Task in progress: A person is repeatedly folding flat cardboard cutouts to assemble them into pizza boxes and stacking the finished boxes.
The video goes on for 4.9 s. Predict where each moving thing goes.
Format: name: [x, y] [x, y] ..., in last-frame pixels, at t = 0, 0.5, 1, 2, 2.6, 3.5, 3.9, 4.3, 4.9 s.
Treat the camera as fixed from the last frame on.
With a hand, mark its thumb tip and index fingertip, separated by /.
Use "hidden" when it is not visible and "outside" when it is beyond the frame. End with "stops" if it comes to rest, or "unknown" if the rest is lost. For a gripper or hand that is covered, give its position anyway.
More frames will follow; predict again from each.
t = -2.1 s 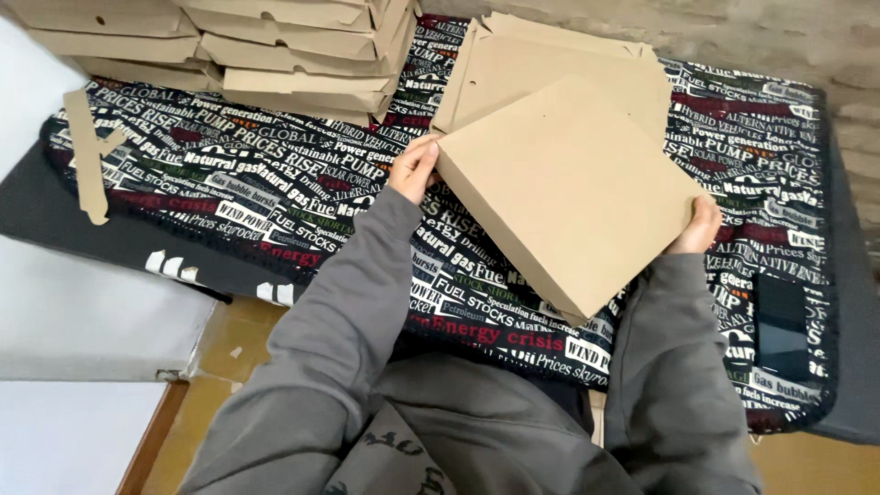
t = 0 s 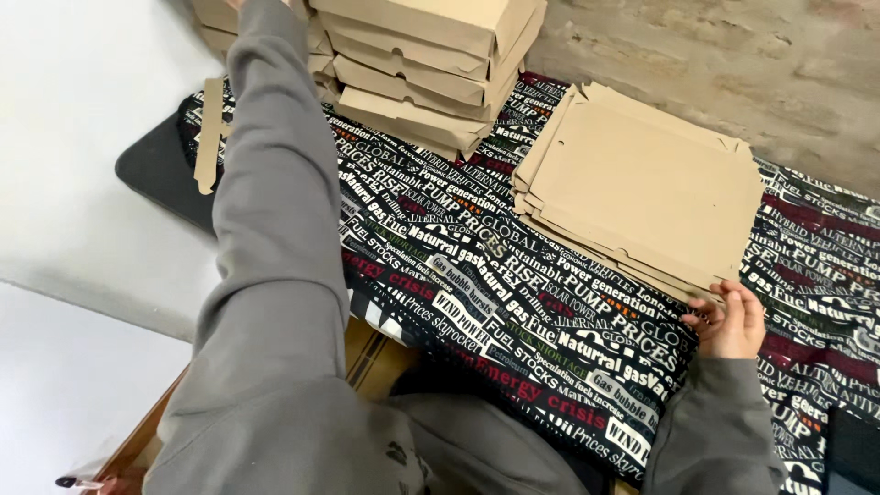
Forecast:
brown cardboard box cutout: [646, 182] [646, 182] [646, 182] [673, 195] [662, 217] [702, 242] [708, 248] [692, 241] [656, 223]
right hand: [732, 293]/[727, 286] [714, 307]/[706, 300] [682, 310]/[689, 300] [713, 312]/[728, 296] [669, 305]/[668, 296] [639, 302]/[641, 297] [632, 303]/[633, 298] [646, 300]/[653, 285] [688, 308]/[689, 298]

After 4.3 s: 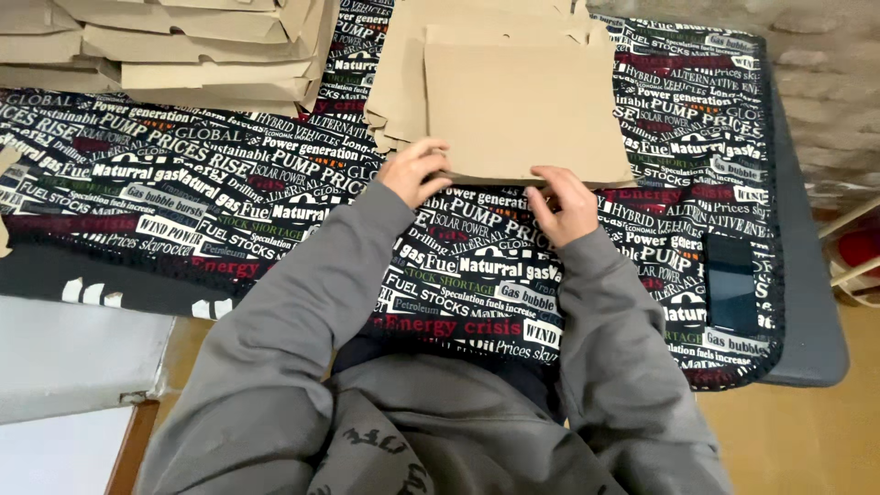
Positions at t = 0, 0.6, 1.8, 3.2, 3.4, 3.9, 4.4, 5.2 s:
brown cardboard box cutout: [523, 110] [498, 105] [544, 112] [453, 96] [448, 97] [488, 102] [493, 107] [504, 105]
left hand: [447, 180]/[446, 172] [416, 160]/[419, 157] [482, 208]/[483, 206] [354, 138]/[353, 114] [429, 173]/[439, 151] [467, 207]/[442, 181] [483, 210]/[469, 202] [483, 202]/[479, 194]
right hand: [531, 186]/[532, 168] [575, 179]/[575, 170] [526, 189]/[552, 189] [581, 167]/[585, 156] [555, 188]/[549, 167] [522, 206]/[522, 177] [514, 199]/[518, 190] [517, 196]/[524, 175]

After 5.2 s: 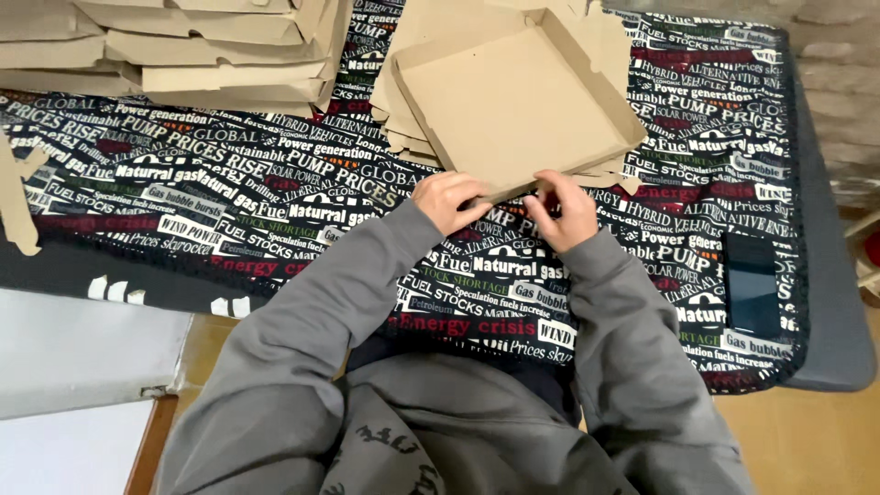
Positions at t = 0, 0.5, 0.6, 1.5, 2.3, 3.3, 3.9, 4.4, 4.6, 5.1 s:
brown cardboard box cutout: [514, 104] outside outside hidden hidden hidden hidden hidden hidden hidden
brown cardboard box cutout: [591, 79] [591, 79] [591, 79] [511, 75] [515, 102] [491, 140] [478, 153] [472, 163] [474, 177] [477, 178]
left hand: [493, 202]/[489, 194] [460, 129]/[460, 122] [431, 84]/[427, 80] [397, 134]/[407, 114] [454, 182]/[459, 179] [373, 173]/[374, 146] [355, 165]/[350, 153] [349, 162]/[331, 166] [351, 172]/[336, 172] [360, 176]/[345, 172]
right hand: [527, 195]/[535, 175] [532, 201]/[540, 204] [531, 200]/[537, 204] [528, 204]/[530, 201] [541, 193]/[559, 150] [586, 179]/[598, 156] [590, 181]/[611, 144] [603, 165]/[612, 154] [622, 155]/[622, 143] [650, 148]/[622, 147]

